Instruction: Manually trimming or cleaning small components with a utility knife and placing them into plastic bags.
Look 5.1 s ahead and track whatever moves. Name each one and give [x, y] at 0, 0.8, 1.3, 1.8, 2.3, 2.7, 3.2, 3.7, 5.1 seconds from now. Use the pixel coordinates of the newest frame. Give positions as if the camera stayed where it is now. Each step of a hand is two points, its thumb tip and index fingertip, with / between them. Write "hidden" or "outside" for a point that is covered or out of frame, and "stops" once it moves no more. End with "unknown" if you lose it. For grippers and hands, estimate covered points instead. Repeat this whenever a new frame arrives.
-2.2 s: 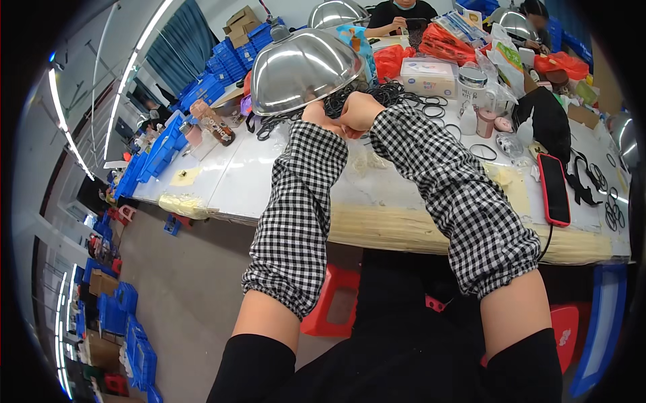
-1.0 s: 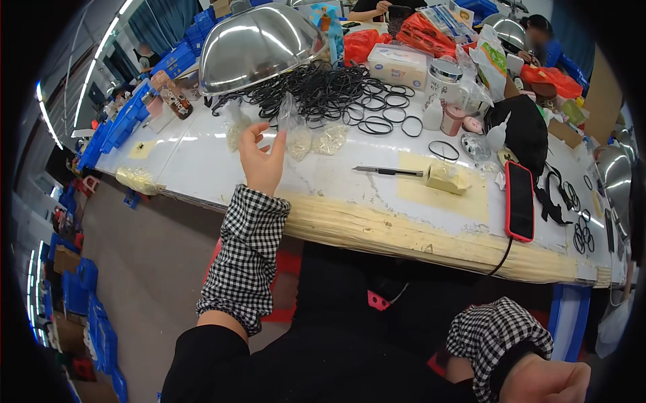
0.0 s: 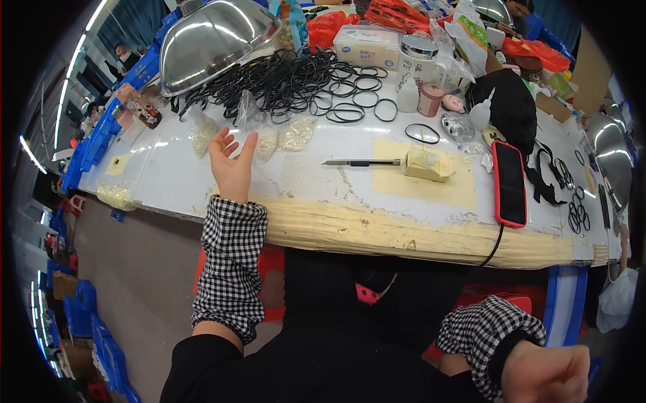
clear zip bag with small white parts: [262, 137] [264, 133] [265, 135] [339, 206] [340, 207] [351, 214] [351, 216] [351, 221] [349, 242]
left hand: [254, 135]/[229, 130] [239, 123]/[233, 122] [237, 123]/[236, 122] [315, 189]/[316, 179] [306, 186]/[309, 180] [313, 202]/[317, 195] [314, 209]/[316, 202] [316, 216]/[313, 212] [319, 265]/[316, 259]

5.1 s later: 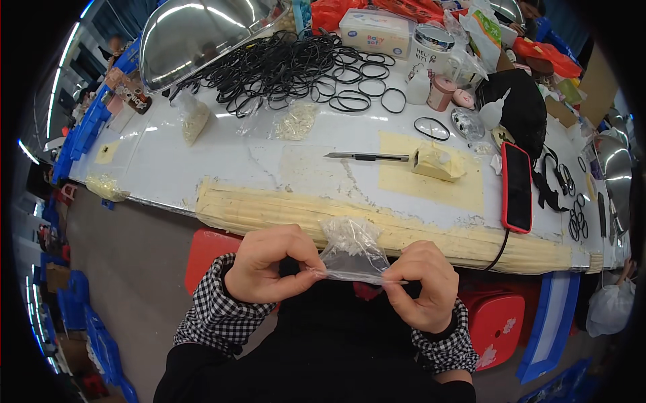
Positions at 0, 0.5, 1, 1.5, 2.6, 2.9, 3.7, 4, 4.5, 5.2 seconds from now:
clear zip bag with small white parts: [352, 248] [352, 248] [354, 248] [351, 260] [358, 336] [351, 336] [154, 135] [160, 149] [176, 142] [176, 142]
black and silver utility knife: [367, 157] [367, 157] [367, 157] [367, 157] [367, 157] [367, 157] [367, 157] [367, 157] [353, 188] [545, 140]
left hand: [319, 273]/[317, 267] [338, 288]/[337, 282] [348, 289]/[350, 284] [339, 308]/[345, 302] [346, 371]/[347, 360] [333, 353]/[324, 345] [129, 138]/[134, 139] [128, 130]/[133, 130] [261, 130]/[252, 107] [266, 96]/[263, 93]
right hand: [383, 280]/[392, 277] [370, 286]/[376, 281] [364, 289]/[368, 284] [360, 313]/[369, 308] [354, 362]/[375, 362] [356, 360]/[390, 355] [384, 232]/[390, 227] [380, 169]/[365, 142] [377, 199]/[365, 178] [548, 154]/[545, 136]

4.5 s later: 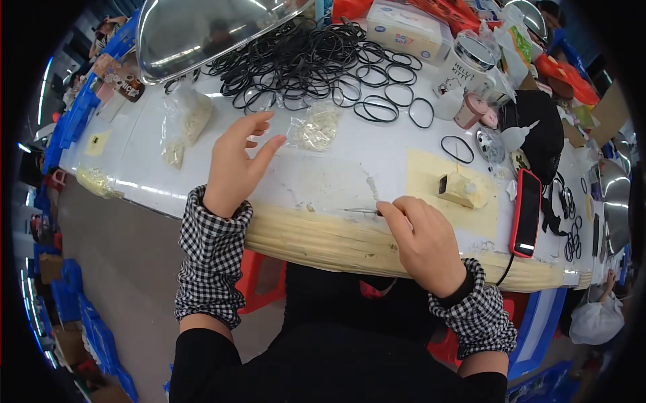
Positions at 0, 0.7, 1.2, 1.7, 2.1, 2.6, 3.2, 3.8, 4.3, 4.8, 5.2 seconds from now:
clear plastic zip bag: [311, 127] [311, 127] [304, 129] [289, 113] [255, 93] [255, 95] [252, 97] [273, 106] [283, 113] [288, 110] [298, 120]
black and silver utility knife: [378, 212] [559, 185] [561, 185] [563, 191] [567, 191] [570, 191] [572, 192] [576, 190] [579, 189] [577, 189] [584, 200]
heap of small white parts: [319, 128] [319, 128] [319, 128] [301, 116] [273, 93] [271, 97] [269, 101] [290, 111] [293, 112] [298, 112] [307, 120]
left hand: [278, 141]/[267, 112] [279, 95]/[275, 91] [284, 120]/[277, 106] [262, 103]/[261, 91] [209, 90]/[218, 76] [198, 89]/[210, 75] [194, 90]/[204, 78] [212, 94]/[225, 81] [231, 94]/[236, 83] [242, 96]/[245, 87] [250, 129]/[254, 112]
right hand: [402, 225]/[393, 205] [560, 199]/[560, 181] [561, 197]/[565, 185] [560, 202]/[565, 191] [564, 202]/[566, 191] [566, 201]/[570, 192] [570, 201]/[572, 191] [573, 199]/[574, 191] [575, 198]/[579, 193] [575, 198]/[578, 192] [581, 204]/[584, 202]

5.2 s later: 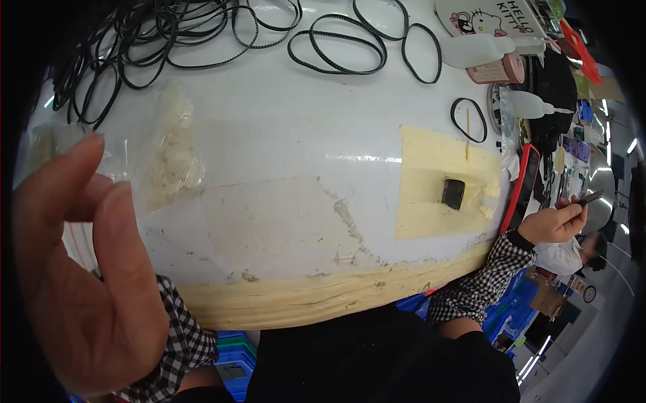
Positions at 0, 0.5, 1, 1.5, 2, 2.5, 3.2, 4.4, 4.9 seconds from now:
clear plastic zip bag: [151, 156] [179, 134] [185, 119] [158, 102] [117, 150] [80, 158] [119, 148] [155, 151] [289, 173]
black and silver utility knife: [583, 201] [587, 198] [582, 205] [531, 171] [482, 198] [469, 241] [468, 200] [421, 221] hidden
heap of small white parts: [174, 156] [188, 125] [188, 120] [175, 103] [160, 153] [126, 163] [164, 158] [197, 162] [263, 175]
left hand: [82, 205]/[72, 162] [226, 211]/[213, 176] [188, 154]/[193, 111] [122, 144]/[114, 120] [39, 154]/[55, 138] unknown
right hand: [581, 206]/[582, 200] [581, 204]/[583, 196] [578, 211]/[582, 201] [532, 186]/[534, 179] [483, 201]/[487, 194] [474, 248]/[477, 239] [464, 202]/[470, 196] [431, 223]/[436, 218] [390, 214]/[375, 193]

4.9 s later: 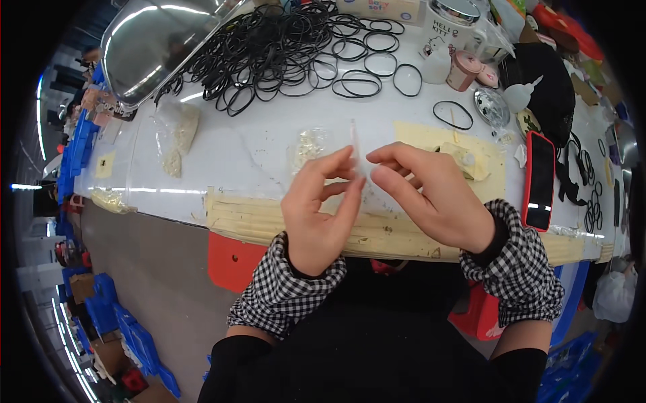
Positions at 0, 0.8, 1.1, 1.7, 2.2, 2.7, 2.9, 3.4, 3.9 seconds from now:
clear plastic zip bag: [323, 151] [334, 165] [342, 164] [336, 152] [319, 137] [302, 144] [297, 146] [299, 142] [307, 133]
heap of small white parts: [308, 149] [333, 166] [343, 163] [337, 156] [332, 149] [285, 155] [273, 154] [300, 154] [321, 150]
left hand: [356, 182]/[347, 149] [376, 208]/[375, 186] [358, 200]/[362, 194] [367, 185]/[363, 178] [283, 153]/[285, 134] [274, 155]/[280, 130] [269, 162]/[268, 138] [256, 144]/[265, 136] [268, 123]/[268, 118]
right hand: [382, 180]/[381, 174] [377, 190]/[385, 196] [366, 186]/[388, 197] [350, 147]/[365, 150] [337, 134]/[318, 115] [347, 116]/[340, 127] [345, 135]/[347, 146] [342, 133]/[344, 145] [339, 133]/[349, 145]

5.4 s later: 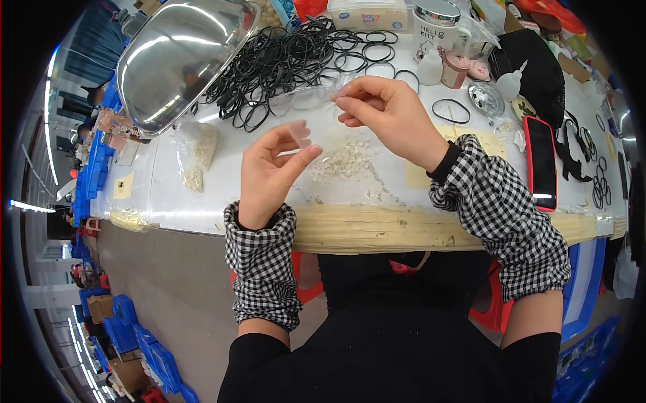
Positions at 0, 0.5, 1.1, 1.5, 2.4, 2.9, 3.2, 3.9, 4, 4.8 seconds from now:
clear plastic zip bag: [311, 106] [314, 118] [512, 89] [482, 46] hidden hidden hidden hidden hidden hidden
black and silver utility knife: hidden hidden [483, 206] [483, 206] [481, 205] [507, 69] [522, 68] [524, 141] [516, 146] [421, 166]
left hand: [311, 148]/[302, 125] [301, 138]/[298, 134] [289, 159]/[288, 149] [298, 162]/[296, 151] [352, 179]/[332, 117] [328, 189]/[311, 147] [328, 185]/[324, 165] [389, 153]/[391, 147] [398, 134]/[400, 135] [384, 127]/[398, 133]
right hand: [342, 103]/[339, 105] [342, 103]/[342, 107] [528, 63]/[524, 64] [495, 59]/[503, 52] [499, 209]/[502, 198] [504, 76]/[500, 67] [511, 71]/[504, 64] [511, 153]/[493, 154] [488, 157]/[482, 153] [404, 133]/[406, 120]

